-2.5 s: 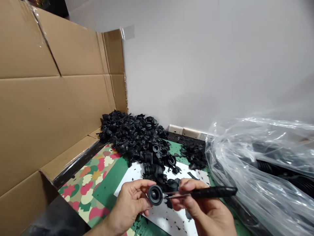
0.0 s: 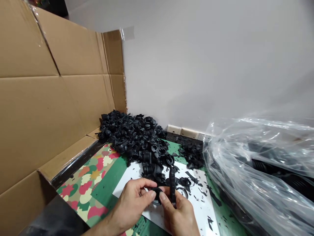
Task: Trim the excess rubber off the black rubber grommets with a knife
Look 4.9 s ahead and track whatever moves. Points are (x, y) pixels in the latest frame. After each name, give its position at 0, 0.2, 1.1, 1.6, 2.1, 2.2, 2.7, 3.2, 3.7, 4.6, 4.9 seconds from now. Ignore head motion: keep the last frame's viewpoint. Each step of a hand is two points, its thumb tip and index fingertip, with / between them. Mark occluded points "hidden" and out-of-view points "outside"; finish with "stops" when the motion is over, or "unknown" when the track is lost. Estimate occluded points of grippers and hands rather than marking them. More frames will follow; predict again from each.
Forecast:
black-handled trimming knife: (173, 186) (175, 186) (179, 188) (184, 185) (181, 185) (179, 185) (181, 185) (182, 184) (178, 185) (176, 185) (175, 186)
black rubber grommet: (157, 195) (157, 195) (162, 196) (165, 193) (164, 191) (163, 192) (165, 195) (163, 192) (159, 193) stops
left hand: (156, 192)/(156, 187) (154, 191)/(151, 187) (158, 193)/(161, 195) (158, 189)/(163, 190) (157, 187)/(161, 195) (157, 186)/(159, 194) (155, 192)/(158, 201) (150, 180)/(151, 188) (147, 199)/(153, 185) (147, 191)/(158, 199) (151, 192)/(154, 200)
right hand: (159, 190)/(159, 190) (162, 189)/(161, 187) (166, 189)/(163, 186) (169, 188)/(167, 184) (167, 187)/(165, 183) (167, 188)/(165, 183) (166, 187)/(165, 183) (165, 187)/(167, 185) (163, 189)/(162, 189) (161, 189)/(161, 186) (160, 189)/(161, 186)

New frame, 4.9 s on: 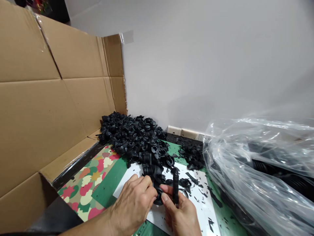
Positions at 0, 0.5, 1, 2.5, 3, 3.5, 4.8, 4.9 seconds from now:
left hand: (151, 193)/(154, 201) (155, 197)/(157, 206) (141, 174)/(136, 191) (147, 190)/(153, 196) (152, 196)/(156, 203) (153, 195)/(157, 201) (151, 190)/(153, 198) (152, 190)/(154, 198)

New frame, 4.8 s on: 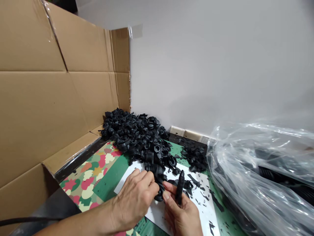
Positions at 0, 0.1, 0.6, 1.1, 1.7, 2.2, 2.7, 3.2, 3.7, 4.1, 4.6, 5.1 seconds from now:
black rubber grommet: (159, 192) (160, 192) (163, 194) (162, 194) (163, 193) (167, 197) (162, 192) (161, 192) (162, 193) (167, 195) (165, 192) (162, 192)
left hand: (153, 188)/(154, 196) (154, 189)/(155, 196) (156, 190)/(158, 199) (157, 190)/(159, 196) (156, 189)/(160, 196) (161, 195)/(161, 204) (146, 174)/(139, 185) (152, 183)/(157, 187) (154, 190)/(156, 199) (160, 194)/(160, 204) (152, 174)/(149, 185) (163, 187)/(159, 187)

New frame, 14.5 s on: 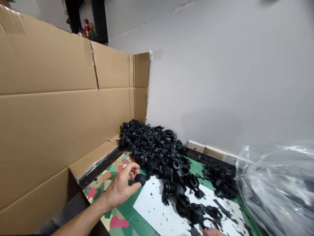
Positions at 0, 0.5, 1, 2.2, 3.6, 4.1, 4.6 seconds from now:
black-handled trimming knife: hidden (205, 205) (196, 208) (196, 209) hidden hidden outside
black rubber grommet: (140, 180) (177, 206) (177, 210) (168, 201) (171, 209) (173, 214) (176, 224)
left hand: (138, 184)/(140, 173) (169, 211)/(173, 193) (181, 221)/(182, 203) (173, 205)/(172, 194) (168, 207)/(175, 209) (171, 210)/(177, 215) (175, 220)/(179, 226)

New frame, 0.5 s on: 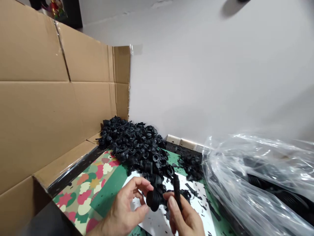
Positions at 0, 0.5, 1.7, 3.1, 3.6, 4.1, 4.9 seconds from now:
black-handled trimming knife: (177, 193) (170, 197) (169, 199) hidden hidden (218, 223) (176, 205)
black rubber grommet: (154, 199) (153, 203) (146, 196) (148, 203) (150, 208) (152, 216) (149, 211)
left hand: (146, 205)/(149, 188) (156, 212)/(158, 195) (150, 199)/(150, 189) (145, 202)/(151, 203) (148, 204)/(153, 208) (151, 213)/(155, 218) (150, 208)/(154, 209)
right hand: (168, 196)/(162, 199) (160, 200)/(158, 207) (159, 198)/(156, 207) unknown

